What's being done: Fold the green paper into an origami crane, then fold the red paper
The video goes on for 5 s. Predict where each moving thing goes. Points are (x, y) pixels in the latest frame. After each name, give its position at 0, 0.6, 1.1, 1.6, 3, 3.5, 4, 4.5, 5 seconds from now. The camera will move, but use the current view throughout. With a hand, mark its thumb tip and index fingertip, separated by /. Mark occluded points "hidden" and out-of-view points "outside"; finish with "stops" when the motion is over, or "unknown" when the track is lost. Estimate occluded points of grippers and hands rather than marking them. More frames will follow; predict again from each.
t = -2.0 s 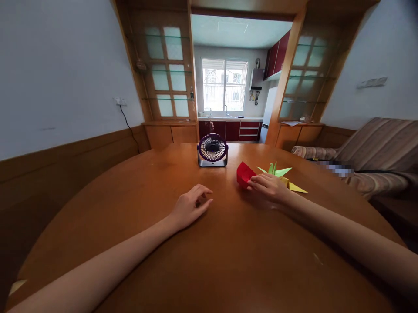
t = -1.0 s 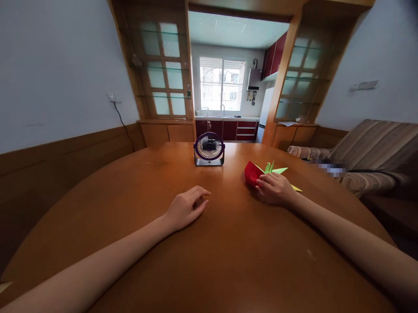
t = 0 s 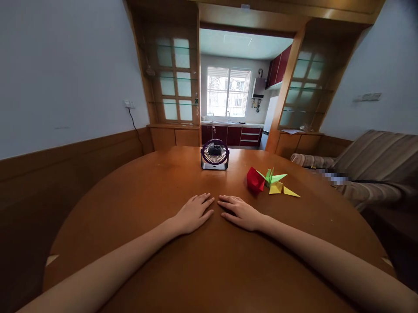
red origami paper: (255, 181) (255, 181) (255, 181) (229, 182) (215, 189) (214, 186) (215, 187) (210, 181) (211, 178)
left hand: (213, 212)/(215, 200) (213, 212)/(216, 201) (213, 212)/(215, 200) (212, 201)/(212, 191) (211, 180)/(207, 182) (206, 173)/(205, 176) (213, 182)/(210, 171) (207, 177)/(201, 176) (206, 184)/(211, 179)
right hand: (222, 216)/(216, 203) (223, 217)/(216, 204) (236, 202)/(228, 197) (240, 200)/(229, 196) (221, 181)/(219, 181) (220, 181)/(219, 180) (217, 189)/(216, 181) (215, 189)/(214, 188) (220, 183)/(219, 184)

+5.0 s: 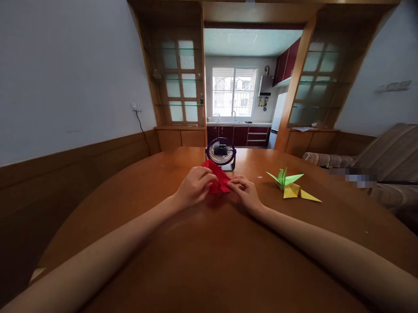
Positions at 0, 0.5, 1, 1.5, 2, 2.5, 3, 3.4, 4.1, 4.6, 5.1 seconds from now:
red origami paper: (217, 178) (219, 180) (212, 189) (208, 187) (209, 188) (210, 197) (212, 198) (212, 204) (208, 209) (166, 223) (168, 221)
green origami paper crane: (284, 179) (284, 179) (284, 179) (284, 179) (284, 179) (284, 179) (284, 179) (284, 179) (284, 179) (284, 181) (241, 180)
left hand: (212, 185)/(217, 179) (220, 199)/(217, 198) (207, 194)/(197, 197) (199, 181)/(196, 182) (195, 180)/(192, 175) (192, 190)/(195, 176) unknown
right hand: (228, 184)/(227, 185) (230, 182)/(229, 184) (224, 192)/(224, 192) (224, 192)/(224, 194) (225, 203)/(218, 199) (231, 206)/(227, 208) (233, 194)/(225, 193) (231, 197)/(223, 190) (236, 211)/(238, 216) (277, 171)/(278, 167) (247, 177)/(246, 177)

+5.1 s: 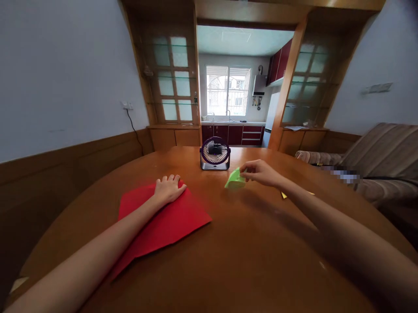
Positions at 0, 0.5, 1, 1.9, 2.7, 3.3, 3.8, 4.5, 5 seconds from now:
red origami paper: (162, 222) (168, 213) (167, 206) (160, 202) stops
green origami paper crane: (235, 179) (218, 189) (223, 183) (216, 189) (211, 189) (216, 182) (213, 187) (215, 188) (216, 190)
left hand: (185, 184)/(180, 179) (184, 180)/(175, 175) (197, 203)/(201, 193) (213, 195)/(217, 191) (211, 187)/(210, 187) (215, 191)/(210, 175) (210, 191)/(211, 178) (210, 182)/(212, 180) (216, 193)/(214, 178)
right hand: (241, 176)/(240, 176) (223, 190)/(224, 190) (230, 182)/(231, 182) (223, 190)/(221, 187) (224, 188)/(221, 183) (225, 187)/(224, 189) (222, 191)/(225, 199) (223, 191)/(225, 203) (222, 194)/(220, 193)

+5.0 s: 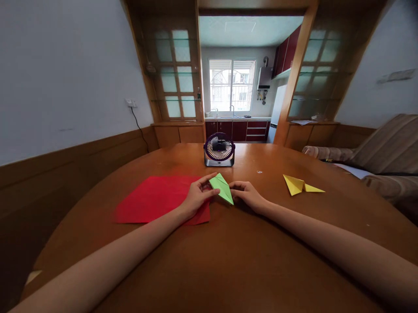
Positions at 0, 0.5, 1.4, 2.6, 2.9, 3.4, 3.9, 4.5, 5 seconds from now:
green origami paper crane: (221, 188) (226, 187) (222, 189) (221, 190) (223, 187) (221, 185) (224, 191) (212, 177) (221, 182)
left hand: (221, 191)/(218, 175) (221, 190)/(220, 185) (220, 188)/(213, 182) (219, 185)/(216, 178) (221, 191)/(218, 176) (216, 182)/(215, 181) (215, 185)/(218, 184) (210, 175)/(208, 180) (220, 187)/(224, 192)
right hand: (227, 192)/(225, 190) (234, 180)/(223, 187) (225, 196)/(223, 192) (228, 195)/(223, 183) (230, 190)/(226, 180) (229, 191)/(224, 179) (232, 186)/(225, 184) (225, 197)/(222, 185) (230, 188)/(229, 190)

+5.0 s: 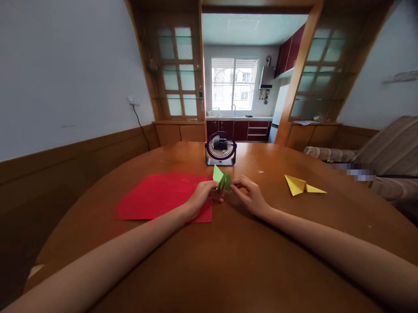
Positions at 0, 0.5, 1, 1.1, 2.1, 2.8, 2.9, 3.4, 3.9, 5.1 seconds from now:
green origami paper crane: (222, 180) (231, 176) (228, 176) (228, 176) (219, 178) (229, 187) (227, 189) (226, 182) (224, 187) (230, 179)
left hand: (222, 185)/(225, 190) (227, 189)/(229, 190) (223, 185)/(227, 192) (223, 186)/(227, 191) (216, 173)/(217, 178) (226, 200)/(224, 195) (226, 200)/(223, 195) (222, 184)/(220, 184) (224, 192)/(216, 186) (220, 189)/(215, 190)
right hand: (231, 187)/(230, 189) (234, 183)/(236, 175) (235, 184)/(236, 176) (235, 185)/(236, 177) (229, 200)/(221, 201) (229, 199)/(227, 191) (228, 203)/(227, 192) (232, 182)/(232, 185) (230, 186)/(236, 183) (239, 178)/(242, 178)

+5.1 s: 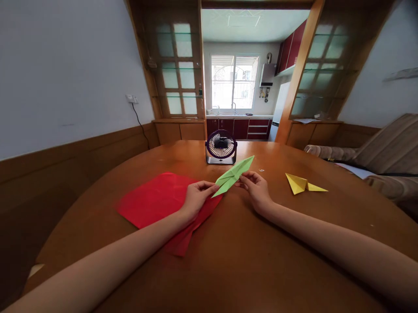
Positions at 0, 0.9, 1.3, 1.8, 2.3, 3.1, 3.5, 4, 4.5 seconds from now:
green origami paper crane: (231, 177) (224, 181) (225, 180) (226, 183) (228, 185) (227, 184) (227, 185) (233, 191) (232, 204)
left hand: (222, 187)/(216, 188) (223, 187)/(217, 181) (221, 185)/(216, 180) (223, 189)/(220, 183) (224, 189)/(220, 185) (223, 190)/(225, 186) (222, 187)/(224, 186) (218, 186)/(224, 186) (221, 206)/(229, 204)
right hand: (240, 176)/(243, 176) (229, 190)/(231, 179) (229, 189)/(231, 183) (231, 187)/(236, 181) (232, 186)/(237, 178) (231, 187)/(235, 176) (231, 186)/(232, 174) (236, 185)/(233, 187) (237, 196)/(230, 199)

